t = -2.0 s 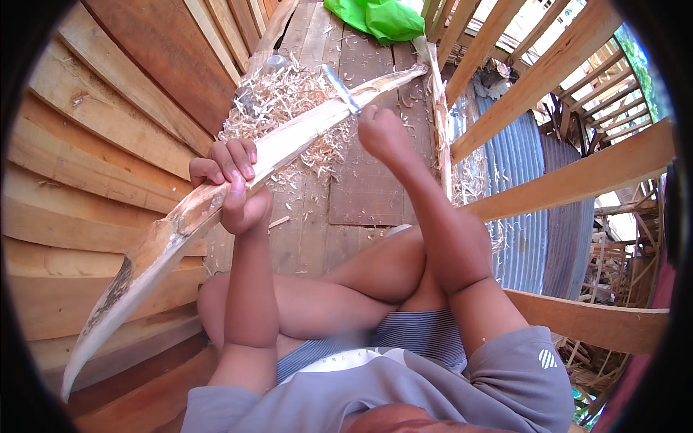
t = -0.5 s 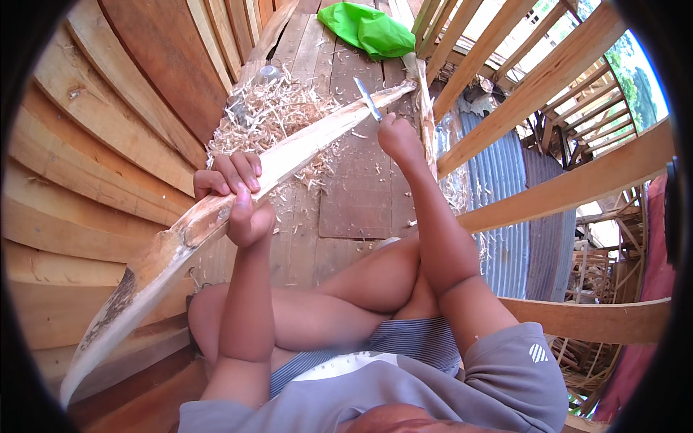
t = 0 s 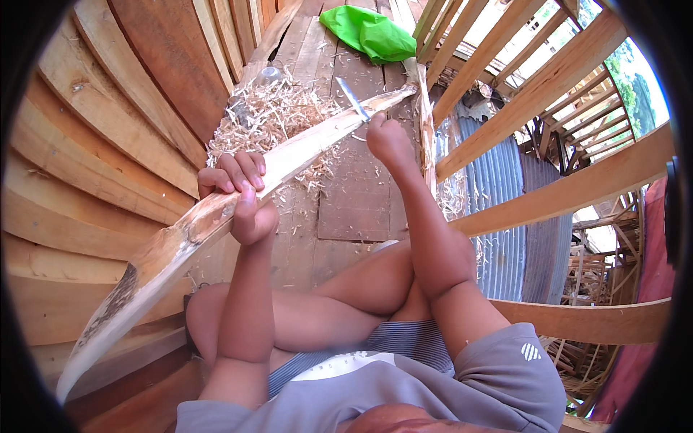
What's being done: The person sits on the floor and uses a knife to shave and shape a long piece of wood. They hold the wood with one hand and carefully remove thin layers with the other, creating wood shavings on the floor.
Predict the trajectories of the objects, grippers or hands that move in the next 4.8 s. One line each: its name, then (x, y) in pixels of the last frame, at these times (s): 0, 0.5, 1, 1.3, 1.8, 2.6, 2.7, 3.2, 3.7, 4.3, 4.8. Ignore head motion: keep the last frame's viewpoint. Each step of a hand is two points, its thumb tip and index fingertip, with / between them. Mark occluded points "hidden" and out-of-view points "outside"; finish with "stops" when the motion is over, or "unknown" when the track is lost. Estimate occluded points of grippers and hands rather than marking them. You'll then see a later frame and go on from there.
long pale wooden piece: (271, 167) (273, 167) (273, 166) (271, 169) (276, 164) (263, 164) (264, 162) (259, 165) (254, 167) (254, 161) (254, 159)
steel knife with dark handle: (358, 109) (353, 112) (331, 124) (356, 118) (362, 112) (328, 111) (334, 108) (320, 115) (309, 118) stops
left hand: (251, 191)/(229, 186) (252, 191)/(229, 186) (255, 189)/(232, 185) (249, 191)/(225, 187) (252, 182)/(234, 180) (232, 181)/(217, 185) (233, 179)/(219, 183) (229, 183)/(215, 187) (229, 183)/(215, 186) (228, 180)/(211, 182) (228, 174)/(211, 176)
right hand: (373, 121)/(373, 137) (375, 117)/(375, 137) (365, 128)/(365, 149) (377, 125)/(374, 146) (379, 119)/(371, 140) (355, 113)/(352, 138) (358, 113)/(354, 136) (348, 116)/(345, 142) (337, 122)/(336, 151) (322, 123)/(326, 159) (317, 119)/(340, 156)

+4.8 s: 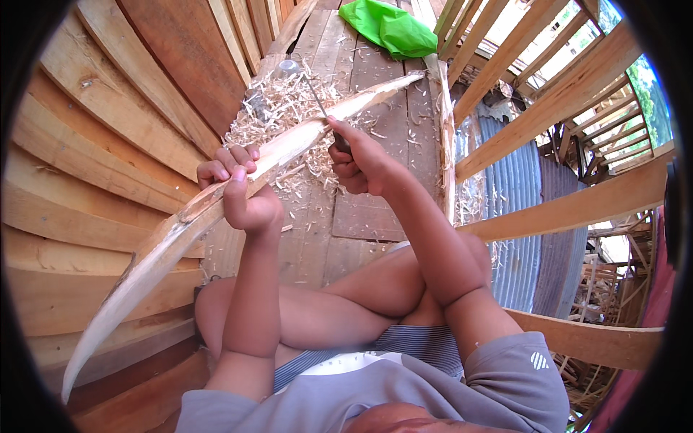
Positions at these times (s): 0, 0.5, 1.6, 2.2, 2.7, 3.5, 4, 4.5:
steel knife with dark handle: (324, 113) (322, 108) (464, 71) (316, 108) (351, 108) (344, 111) (343, 111) (325, 119)
left hand: (241, 174)/(224, 176) (242, 173)/(227, 174) (244, 169)/(227, 170) (243, 167)/(225, 171) (245, 167)/(227, 169) (239, 176)/(217, 172) (242, 179)/(221, 177) (251, 189)/(227, 184)
right hand: (334, 118)/(357, 156) (327, 123)/(346, 163) (472, 77)/(443, 115) (334, 120)/(340, 144) (363, 103)/(365, 138) (365, 121)/(368, 142) (365, 117)/(366, 138) (366, 118)/(365, 137)

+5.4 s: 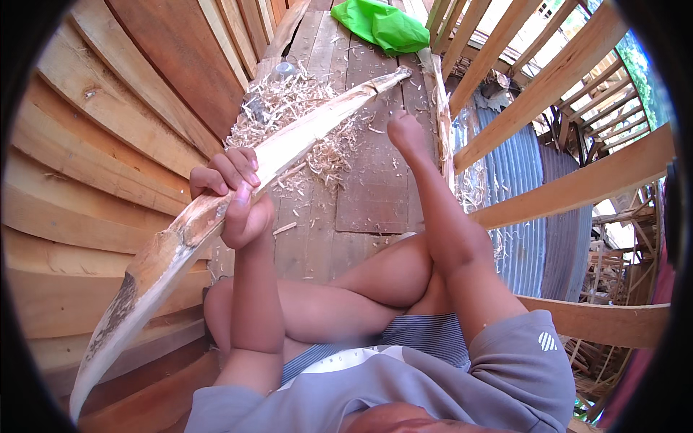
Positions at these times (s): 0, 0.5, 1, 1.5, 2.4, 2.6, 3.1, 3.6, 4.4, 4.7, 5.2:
long pale wooden piece: (266, 160) (232, 169) (254, 192) (232, 192) (253, 205) (289, 184) (245, 170) (258, 166) (253, 172) (254, 170) (247, 168)
steel knife with dark handle: (380, 97) (397, 97) (401, 111) (346, 116) (300, 133) (347, 107) (315, 107) (366, 101) (317, 108) (310, 112) (372, 101)
left hand: (243, 192)/(220, 187) (204, 193)/(179, 190) (225, 208)/(192, 205) (197, 177)/(173, 168) (182, 262)/(171, 249) (238, 234)/(215, 225) (189, 210)/(178, 205) (210, 217)/(188, 206) (207, 241)/(183, 229) (206, 240)/(183, 230) (189, 279)/(189, 178)
right hand: (388, 109)/(387, 128) (408, 109)/(408, 131) (398, 111)/(412, 131) (354, 139)/(366, 116) (359, 123)/(359, 152) (384, 112)/(377, 139) (360, 109)/(357, 133) (382, 103)/(379, 126) (361, 105)/(362, 128) (349, 109)/(351, 136) (389, 103)/(391, 123)

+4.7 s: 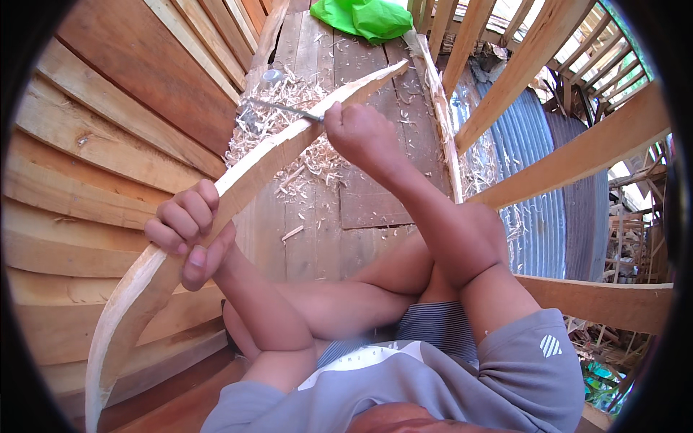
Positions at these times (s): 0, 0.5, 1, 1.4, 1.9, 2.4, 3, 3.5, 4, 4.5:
long pale wooden piece: (240, 182) (230, 182) (232, 168) (244, 174) (258, 167) (257, 168) stops
steel knife with dark handle: (301, 113) (366, 91) (366, 87) (352, 79) (358, 86) (347, 86) (359, 80) (347, 81) stops
left hand: (202, 254)/(181, 247) (188, 292)/(177, 199) (181, 249)/(180, 172) (201, 198)/(187, 182) (209, 206)/(212, 211) stops
right hand: (338, 104)/(347, 130) (384, 91)/(390, 111) (373, 85)/(379, 112) (365, 91)/(370, 117) (371, 93)/(382, 125) (363, 95)/(374, 125) (367, 86)/(375, 115) (359, 89)/(362, 118) stops

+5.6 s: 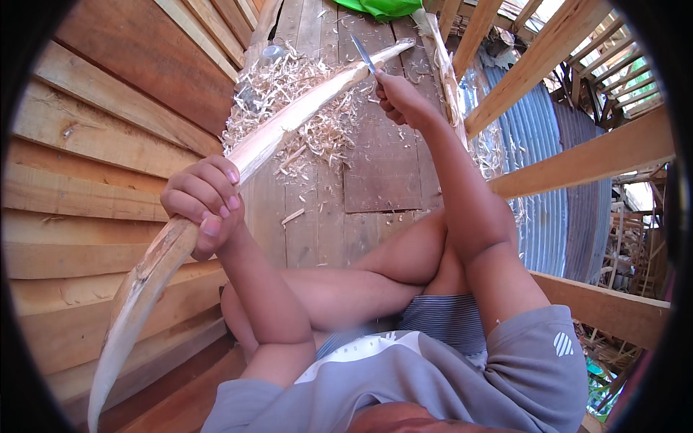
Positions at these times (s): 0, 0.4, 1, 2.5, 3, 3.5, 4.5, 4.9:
long pale wooden piece: (249, 155) (248, 156) (253, 154) (229, 167) (223, 169) (261, 197) (260, 181) (245, 189)
steel knife with dark handle: (368, 62) (358, 59) (362, 58) (470, 156) (385, 75) (377, 90) (380, 86) (390, 79)
left hand: (215, 219)/(205, 218) (212, 219)/(204, 217) (212, 215)/(204, 215) (221, 179)/(214, 181) (209, 178)/(205, 183) (216, 289)/(201, 281) (222, 255)/(209, 251) (196, 252)/(186, 247)
right hand: (378, 70)/(388, 94) (366, 70)/(373, 94) (372, 67)/(380, 91) (462, 182)/(435, 204) (401, 104)/(404, 108) (404, 92)/(398, 128) (407, 96)/(403, 123) (408, 97)/(397, 122)

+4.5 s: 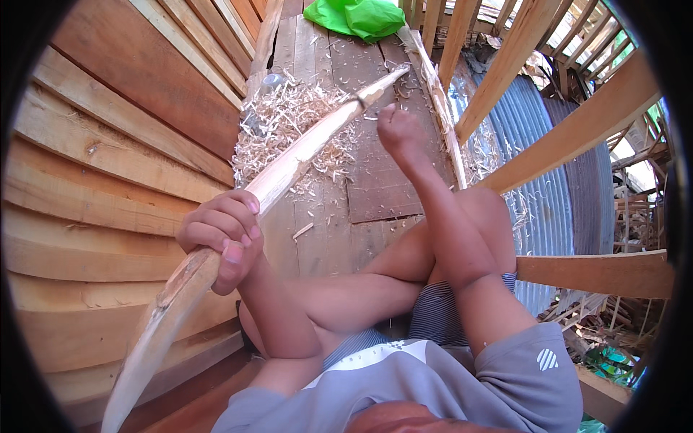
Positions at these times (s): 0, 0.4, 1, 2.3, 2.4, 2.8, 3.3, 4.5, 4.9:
long pale wooden piece: (266, 187) (254, 196) (263, 191) (249, 205) (257, 202) (247, 206) (251, 204) (242, 218) (251, 209)
steel knife with dark handle: (363, 104) (371, 97) (325, 119) (292, 152) (331, 122) (312, 133) (359, 104) (291, 157) (355, 107)
left hand: (237, 250)/(226, 248) (215, 250)/(206, 246) (239, 243)/(229, 243) (233, 269)/(222, 270) (241, 268)/(228, 270) (231, 269)/(219, 271) (231, 272)/(218, 271) (234, 285)/(221, 290) (237, 276)/(225, 280)
right hand: (387, 109)/(387, 135) (389, 111)/(383, 135) (355, 116)/(358, 143) (334, 128)/(348, 157) (352, 120)/(360, 146) (340, 122)/(350, 151) (386, 109)/(383, 135) (328, 129)/(341, 152) (373, 112)/(376, 137)

